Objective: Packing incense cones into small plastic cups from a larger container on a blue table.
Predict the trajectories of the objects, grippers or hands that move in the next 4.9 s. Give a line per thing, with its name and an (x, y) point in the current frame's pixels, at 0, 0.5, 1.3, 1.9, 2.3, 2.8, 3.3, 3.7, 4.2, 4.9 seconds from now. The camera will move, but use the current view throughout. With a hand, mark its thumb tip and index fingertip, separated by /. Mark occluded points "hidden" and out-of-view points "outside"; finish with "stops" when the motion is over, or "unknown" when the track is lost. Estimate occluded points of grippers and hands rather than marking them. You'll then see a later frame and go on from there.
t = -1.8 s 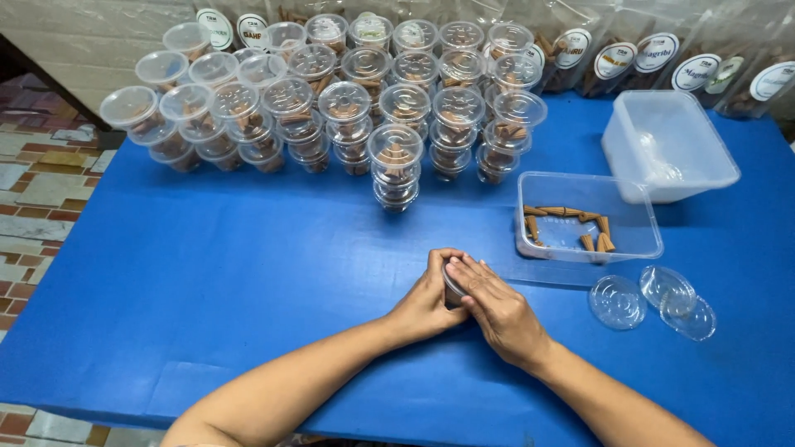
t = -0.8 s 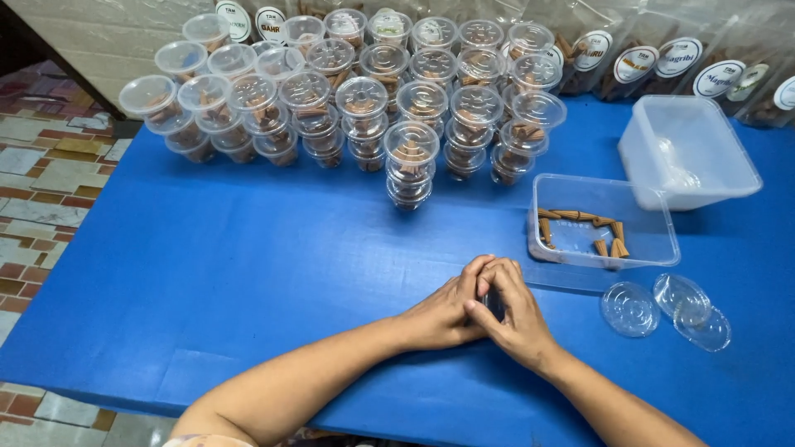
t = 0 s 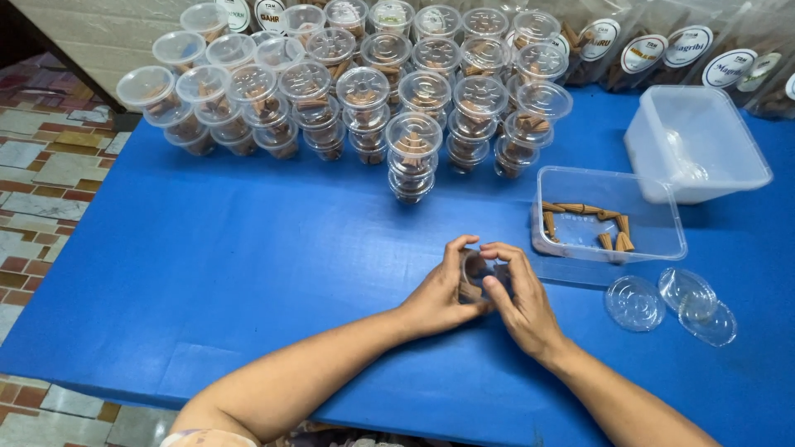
small clear plastic cup: (477, 278) (458, 250) (476, 248) (501, 239) (509, 245) (513, 247) (513, 248) (513, 245) (518, 251) (518, 256)
round clear plastic lid: (494, 281) (493, 289) (505, 301) stops
small bunch of brown incense cones: (616, 242) (616, 242) (616, 242) (616, 242) (611, 238) (607, 241) (607, 228) (627, 208) (567, 226) (523, 250)
left hand: (493, 309)/(482, 242) (472, 273)/(443, 220) (501, 273)/(466, 221) (520, 262)/(493, 211) (524, 268)/(502, 214) (526, 272)/(508, 216) (528, 272)/(509, 217) (528, 272)/(508, 216) (536, 278)/(514, 218) (535, 282)/(523, 223)
right hand: (489, 276)/(482, 256) (485, 274)/(489, 246) (540, 249)/(536, 234) (620, 210)/(627, 225) (609, 238)/(619, 220) (604, 244)/(610, 234) (596, 241)/(604, 230) (607, 217)/(612, 200) (535, 240)/(547, 212) (510, 264)/(516, 238)

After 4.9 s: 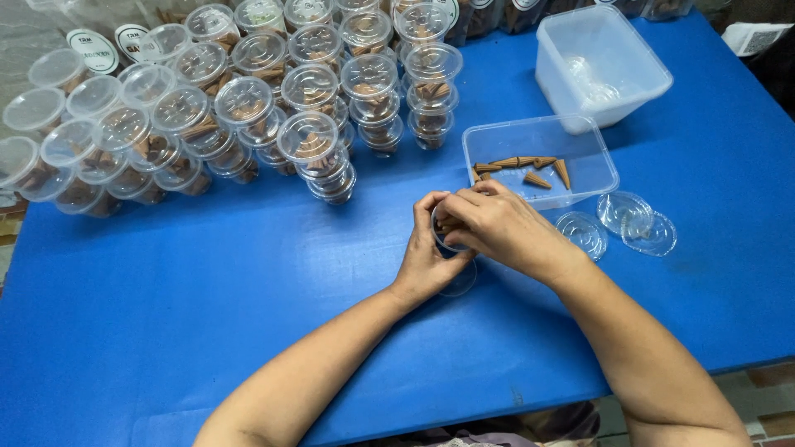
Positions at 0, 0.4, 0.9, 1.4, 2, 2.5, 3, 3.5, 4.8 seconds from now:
brown incense cone: (537, 180) (537, 180) (537, 180) (537, 180) (537, 180) (537, 180) hidden hidden (463, 212)
right hand: (446, 238)/(442, 212) (449, 226)/(447, 219) (454, 227)/(454, 221) (455, 220)/(458, 212) (458, 234)/(459, 232) (458, 234)/(463, 233) (508, 159)/(507, 156) (524, 164)/(531, 182) (459, 217)/(453, 203)

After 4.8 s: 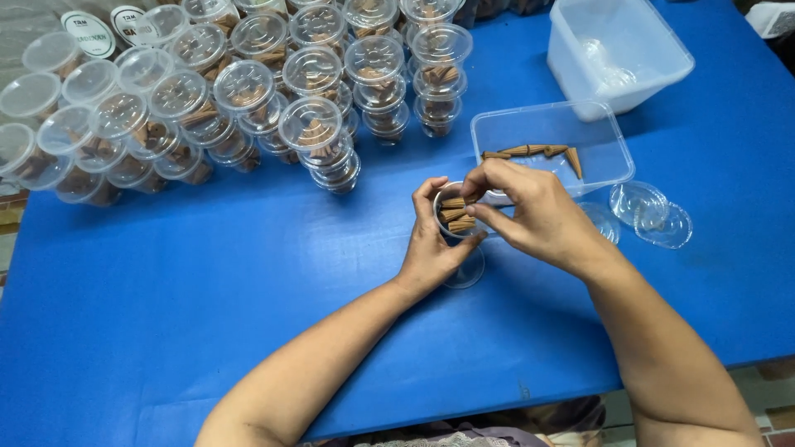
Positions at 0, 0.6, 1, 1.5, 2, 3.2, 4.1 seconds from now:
brown incense cone: (471, 202) (464, 210) (463, 216) (464, 216) (462, 225) (453, 215) (459, 219)
left hand: (489, 235)/(445, 178) (488, 235)/(447, 179) (483, 234)/(445, 181) (484, 234)/(444, 181) (490, 235)/(444, 181) (478, 224)/(429, 177) (484, 231)/(438, 178)
right hand: (467, 207)/(461, 192) (466, 212)/(456, 202) (467, 228)/(462, 221) (470, 222)/(466, 221) (476, 196)/(467, 194) (530, 142)/(527, 140) (481, 156)/(491, 186)

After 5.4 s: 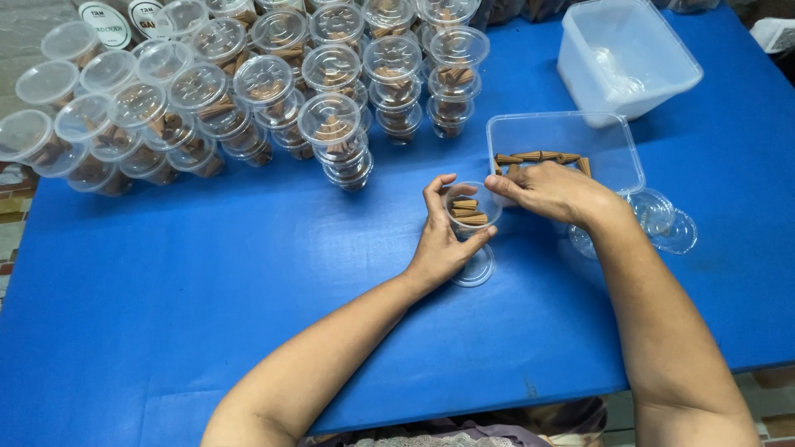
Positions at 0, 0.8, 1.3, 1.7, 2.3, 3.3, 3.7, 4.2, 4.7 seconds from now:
small clear plastic cup: (471, 209) (472, 210) (476, 212) (476, 212) (476, 214) (467, 210) (466, 208) (459, 203) (433, 180)
small bunch of brown incense cones: (468, 212) (470, 214) (472, 215) (472, 216) (473, 217) (463, 216) (465, 216) (456, 208) (431, 185)
brown incense cone: hidden hidden (514, 184) (516, 188) (516, 191) (463, 205) (462, 205) (455, 198) (425, 175)
left hand: (497, 232)/(454, 179) (499, 234)/(459, 180) (501, 238)/(461, 181) (501, 238)/(464, 183) (502, 239)/(465, 183) (500, 234)/(451, 178) (496, 231)/(445, 176) (490, 222)/(437, 173) (460, 197)/(402, 154)
right hand: (483, 173)/(500, 195) (488, 168)/(511, 200) (510, 206)/(513, 207) (514, 213)/(510, 208) (512, 207)/(511, 204) (473, 214)/(471, 209) (474, 197)/(475, 200) (460, 201)/(469, 199) (467, 269)/(464, 258)

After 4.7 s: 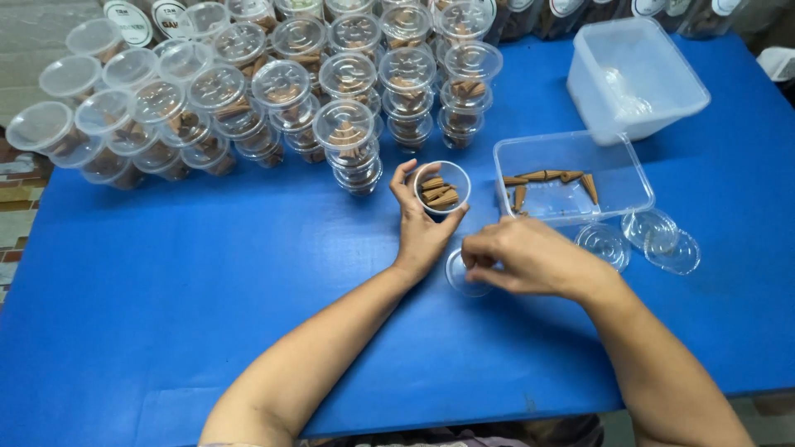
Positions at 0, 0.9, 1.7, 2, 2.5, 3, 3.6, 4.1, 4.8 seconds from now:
small clear plastic cup: (441, 189) (439, 187) (473, 206) (474, 207) (467, 213) (465, 216) (456, 207) stops
round clear plastic lid: (470, 272) (472, 284) (479, 200) (478, 201) (468, 208) (465, 213) (456, 202) stops
left hand: (467, 207)/(412, 163) (465, 205)/(419, 172) (501, 239)/(463, 180) (484, 230)/(453, 177) (458, 215)/(457, 188) (451, 221)/(451, 189) (442, 210)/(441, 179) (440, 209)/(443, 180) (454, 216)/(446, 178)
right hand: (472, 278)/(469, 267) (478, 295)/(452, 255) (485, 186)/(487, 166) (485, 184)/(480, 167) (484, 188)/(476, 176) (485, 195)/(477, 183) (467, 217)/(467, 171) (464, 226)/(462, 173) (452, 238)/(459, 165)

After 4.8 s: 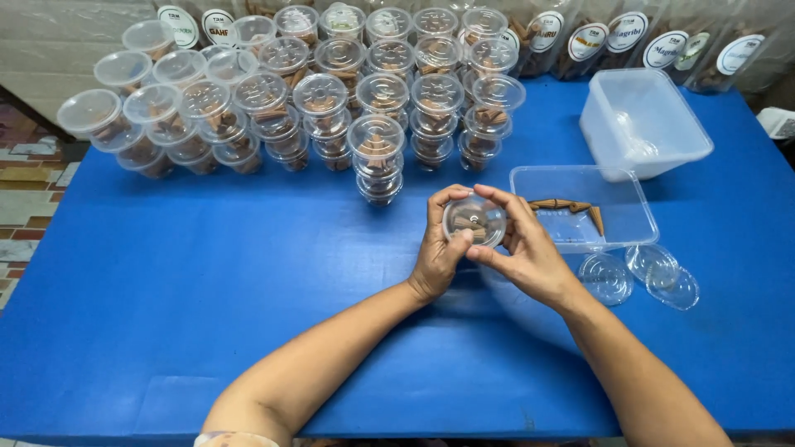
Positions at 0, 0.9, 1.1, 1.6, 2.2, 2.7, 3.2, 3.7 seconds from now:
small clear plastic cup: (475, 225) (474, 223) (477, 229) (484, 242) (485, 245) stops
round clear plastic lid: (475, 222) (474, 220) (479, 227) (485, 241) (486, 244) stops
left hand: (470, 232)/(465, 197) (469, 239)/(461, 197) (473, 242)/(465, 203) (482, 258)/(477, 219) (486, 263)/(479, 223) (491, 272)/(481, 226) (492, 275)/(482, 226) (499, 285)/(483, 224)
right hand: (466, 253)/(478, 186) (474, 244)/(480, 187) (495, 215)/(481, 191) (505, 212)/(491, 208) (500, 212)/(487, 210) (501, 210)/(487, 211) (503, 210)/(488, 214) (507, 208)/(496, 216)

